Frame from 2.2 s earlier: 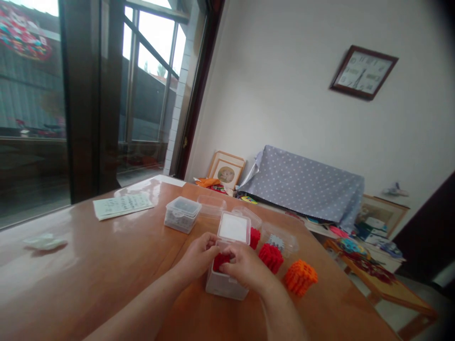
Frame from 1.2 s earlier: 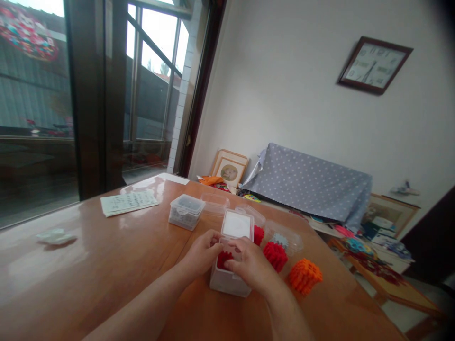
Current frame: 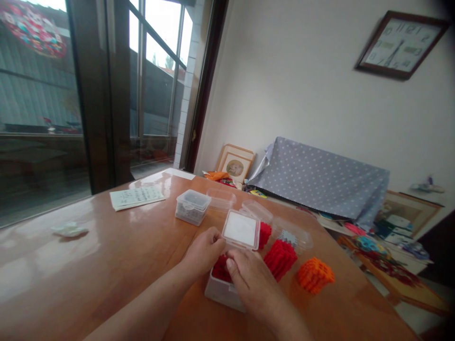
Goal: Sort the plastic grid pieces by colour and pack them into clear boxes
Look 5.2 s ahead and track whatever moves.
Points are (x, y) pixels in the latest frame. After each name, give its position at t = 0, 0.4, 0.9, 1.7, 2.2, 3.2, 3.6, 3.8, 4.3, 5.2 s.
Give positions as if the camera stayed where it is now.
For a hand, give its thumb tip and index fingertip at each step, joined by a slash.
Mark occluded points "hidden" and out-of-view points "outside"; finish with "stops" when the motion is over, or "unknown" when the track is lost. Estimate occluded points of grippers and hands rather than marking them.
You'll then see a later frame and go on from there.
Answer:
red plastic grid piece: (285, 249) (285, 249) (285, 249) (284, 248) (284, 247) (230, 255) (224, 259) (223, 259) (222, 263) (224, 258)
right hand: (231, 261)/(224, 263) (230, 258)/(227, 268) (242, 249)/(239, 266) (289, 254)/(289, 233) (289, 253)/(289, 237) (231, 264)/(235, 256) (221, 269)/(221, 262) (221, 268)/(221, 262) (231, 256)/(221, 245) (286, 239)/(281, 233)

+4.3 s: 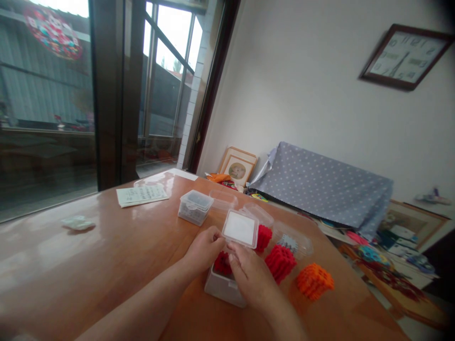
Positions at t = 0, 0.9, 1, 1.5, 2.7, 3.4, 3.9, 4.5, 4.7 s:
red plastic grid piece: (285, 255) (285, 255) (285, 255) (287, 254) (255, 256) (243, 264) (240, 266) stops
right hand: (233, 256)/(223, 245) (287, 242)/(283, 236) (284, 244)/(277, 238) (292, 253)/(291, 240) (252, 264)/(250, 243) (243, 270)/(244, 251) (250, 259)/(242, 257) (243, 262)/(237, 264) (245, 259)/(239, 260)

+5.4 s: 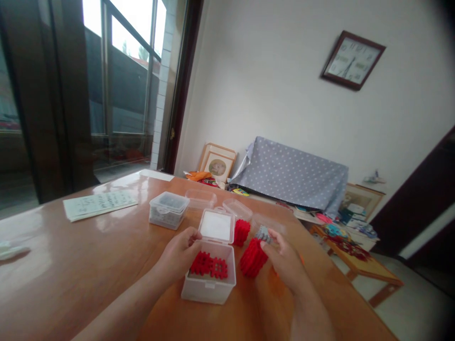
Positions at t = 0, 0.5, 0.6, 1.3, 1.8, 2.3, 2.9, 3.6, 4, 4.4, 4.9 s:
red plastic grid piece: (259, 247) (260, 246) (260, 245) (222, 258) (218, 266) (218, 266) (218, 266) hidden hidden hidden hidden
red plastic grid piece: hidden hidden hidden (258, 249) (258, 249) (258, 249) (259, 248) (212, 260) (201, 260) (197, 265) (197, 266)
left hand: (197, 245)/(201, 242) (198, 245)/(201, 243) (198, 245)/(201, 243) (202, 248)/(206, 253) (204, 249)/(210, 263) (201, 237)/(206, 247) (201, 236)/(206, 237) (198, 234)/(199, 242) stops
right hand: (265, 243)/(267, 231) (259, 249)/(260, 232) (260, 247)/(262, 231) (219, 269)/(219, 255) (232, 255)/(226, 249) (269, 238)/(267, 231) (263, 254)/(261, 238) (212, 269)/(212, 256) (201, 270)/(203, 260) (209, 259)/(201, 260) (205, 259)/(196, 258)

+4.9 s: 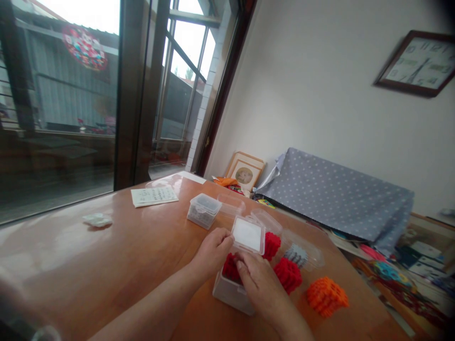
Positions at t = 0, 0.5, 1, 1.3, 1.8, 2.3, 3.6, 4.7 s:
red plastic grid piece: (290, 270) (290, 270) (290, 270) (291, 265) (287, 262) (249, 265) (247, 268) (253, 276)
left hand: (232, 237)/(232, 245) (233, 237)/(232, 246) (235, 237)/(234, 245) (235, 237)/(233, 245) (234, 237)/(234, 244) (241, 245)/(240, 264) (233, 247)/(240, 246) (243, 250)/(241, 243)
right hand: (241, 261)/(231, 258) (279, 251)/(273, 245) (299, 271)/(296, 254) (297, 275)/(293, 257) (288, 271)/(285, 255) (256, 279)/(252, 260) (252, 265)/(244, 262) (339, 264)/(324, 267)

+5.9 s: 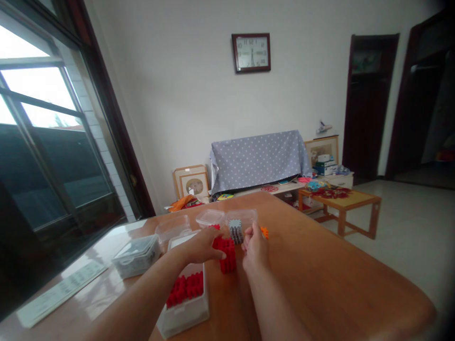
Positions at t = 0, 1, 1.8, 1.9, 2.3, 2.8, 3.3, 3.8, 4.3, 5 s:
red plastic grid piece: (225, 243) (192, 255) (185, 285) (185, 285) (186, 283) hidden hidden hidden hidden hidden
red plastic grid piece: hidden (226, 249) (226, 249) (226, 249) (226, 249) (226, 249) (225, 247) (223, 244) (181, 263) (171, 289)
left hand: (224, 257)/(226, 239) (190, 266)/(192, 250) (188, 301)/(188, 281) (187, 300)/(186, 283) (186, 293)/(185, 284) (218, 259)/(218, 248) (225, 260)/(221, 249) (223, 257)/(221, 244) (177, 277)/(179, 260) (165, 313)/(172, 284)

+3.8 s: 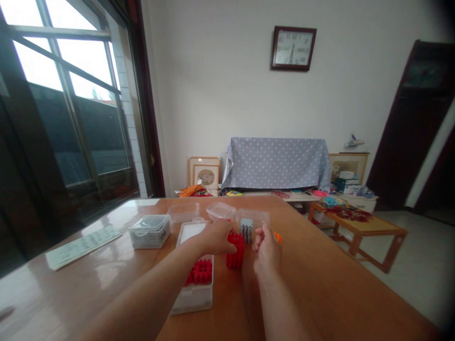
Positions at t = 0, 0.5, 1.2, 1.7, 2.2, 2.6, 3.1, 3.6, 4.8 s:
red plastic grid piece: (235, 239) (194, 247) (182, 269) (184, 271) (182, 275) (182, 275) (182, 275) (182, 275) hidden
red plastic grid piece: hidden (236, 245) (236, 245) (236, 245) (236, 245) (236, 245) (235, 243) (213, 242) (202, 268)
left hand: (235, 251)/(233, 238) (190, 260)/(193, 244) (175, 291)/(184, 265) (179, 285)/(188, 268) (206, 254)/(208, 246) (235, 257)/(230, 245) (236, 258)/(232, 244) (210, 256)/(209, 239) (200, 271)/(198, 265)

